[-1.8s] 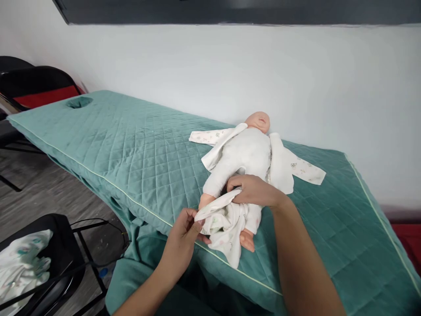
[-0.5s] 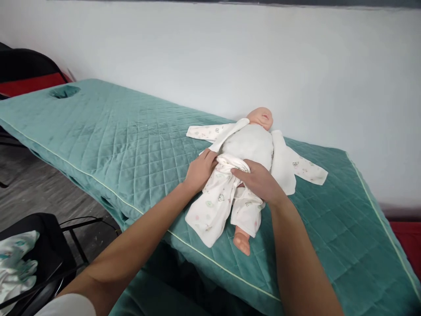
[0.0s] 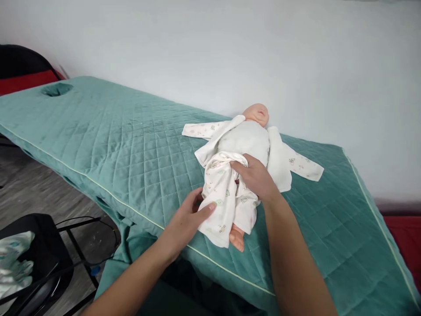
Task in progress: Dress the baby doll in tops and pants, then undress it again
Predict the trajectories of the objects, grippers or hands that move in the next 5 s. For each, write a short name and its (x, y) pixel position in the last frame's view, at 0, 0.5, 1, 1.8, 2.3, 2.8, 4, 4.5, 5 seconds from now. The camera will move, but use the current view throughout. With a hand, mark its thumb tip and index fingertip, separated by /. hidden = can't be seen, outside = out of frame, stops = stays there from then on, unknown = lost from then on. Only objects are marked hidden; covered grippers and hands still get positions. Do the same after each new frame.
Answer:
white patterned baby pants: (225, 195) (222, 198) (221, 207) (219, 220) (218, 214) (221, 213) (212, 217) (217, 229) (217, 226)
left hand: (216, 200)/(211, 190) (203, 198)/(208, 198) (200, 221)/(200, 229) (216, 245)/(214, 233) (218, 237)/(219, 224) (211, 230)/(215, 205) (196, 207)/(206, 201) (211, 247)/(213, 236) (217, 240)/(220, 232)
right hand: (232, 160)/(234, 165) (226, 165)/(227, 171) (224, 180)/(219, 173) (222, 183)/(224, 180) (224, 181)/(222, 178) (227, 169)/(232, 172) (226, 202)/(216, 188) stops

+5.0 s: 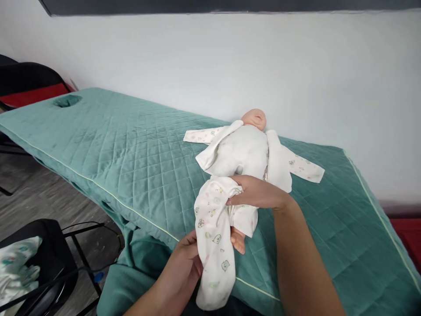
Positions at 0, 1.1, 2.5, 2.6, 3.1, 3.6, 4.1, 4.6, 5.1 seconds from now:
white patterned baby pants: (218, 228) (219, 205) (219, 202) (219, 202) (224, 200) (223, 200) (225, 194) (226, 198) (227, 203)
left hand: (218, 241)/(222, 234) (202, 180)/(205, 176) (207, 171)/(205, 177) (204, 174)/(202, 178) (206, 204)/(206, 208) (206, 189)/(205, 189) (208, 178)/(204, 179) (201, 156)/(202, 159) (224, 135)/(220, 143)
right hand: (226, 201)/(217, 190) (232, 176)/(233, 175) (224, 191)/(227, 191) (228, 185)/(231, 189) (233, 177)/(233, 179) (227, 190)/(226, 191) (232, 173)/(230, 176) (232, 174)/(229, 171) (278, 151)/(280, 153)

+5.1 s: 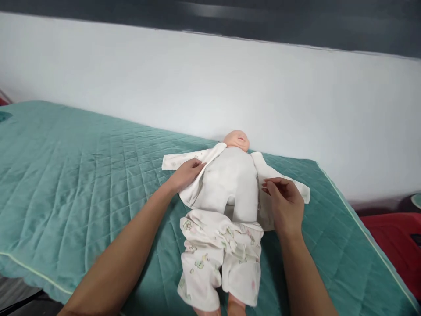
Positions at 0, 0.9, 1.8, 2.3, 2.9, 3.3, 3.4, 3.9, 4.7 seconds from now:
white patterned baby pants: (221, 253) (221, 253) (219, 261) (218, 249) (219, 239) (220, 233) (220, 233) (220, 226) (221, 226)
left hand: (208, 163)/(204, 170) (185, 162)/(183, 164) (211, 233)/(216, 239) (223, 212)/(213, 213) (220, 185)/(211, 191) (213, 179)/(205, 185) (212, 178)/(205, 185) (199, 169)/(195, 176) (206, 173)/(202, 178)
right hand: (269, 181)/(269, 181) (250, 189)/(249, 197) (231, 203)/(236, 222) (229, 213)/(231, 221) (245, 210)/(245, 219) (252, 202)/(255, 214) (253, 200)/(257, 214) (259, 194)/(261, 206) (252, 184)/(256, 197)

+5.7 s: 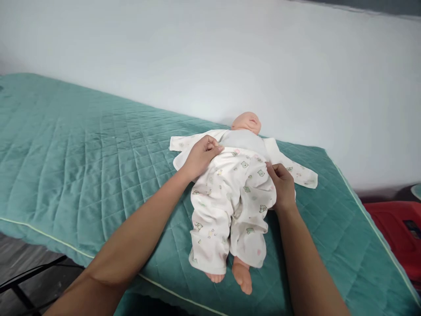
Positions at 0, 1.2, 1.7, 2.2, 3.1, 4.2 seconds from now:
left hand: (223, 147)/(217, 149) (210, 165)/(210, 161) (213, 153)/(214, 156) unknown
right hand: (266, 163)/(270, 176) (262, 170)/(268, 182) (260, 175)/(263, 173) (258, 175)/(257, 170) (260, 171)/(261, 168) (260, 173)/(262, 172)

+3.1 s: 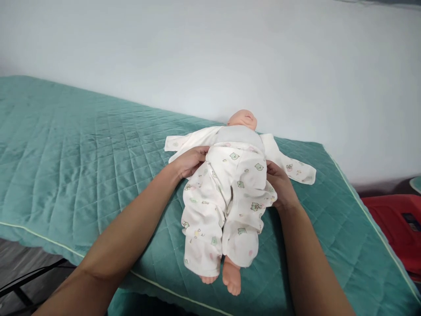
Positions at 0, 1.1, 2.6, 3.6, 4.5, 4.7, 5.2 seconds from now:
left hand: (214, 163)/(223, 152) (213, 163)/(221, 154) (224, 157)/(221, 154) (227, 132)/(222, 134) (224, 135)/(221, 141) (223, 130)/(218, 136) (226, 131)/(229, 132)
right hand: (256, 168)/(257, 164) (257, 170)/(259, 168) (259, 162)/(259, 161) (257, 148)/(262, 160) (254, 147)/(252, 153) (254, 141)/(252, 148) (256, 139)/(254, 139)

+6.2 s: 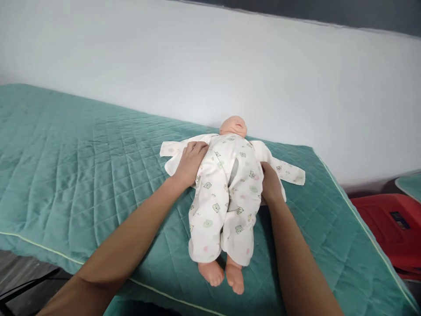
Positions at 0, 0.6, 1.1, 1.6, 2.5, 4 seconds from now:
white patterned baby pants: (227, 193) (226, 193) (225, 193) (231, 197) (234, 202) (231, 196)
right hand: (250, 172)/(251, 167) (250, 169)/(247, 167) (247, 171)/(243, 166) (251, 166)/(247, 161) (256, 164)/(250, 159) (257, 163)/(250, 160)

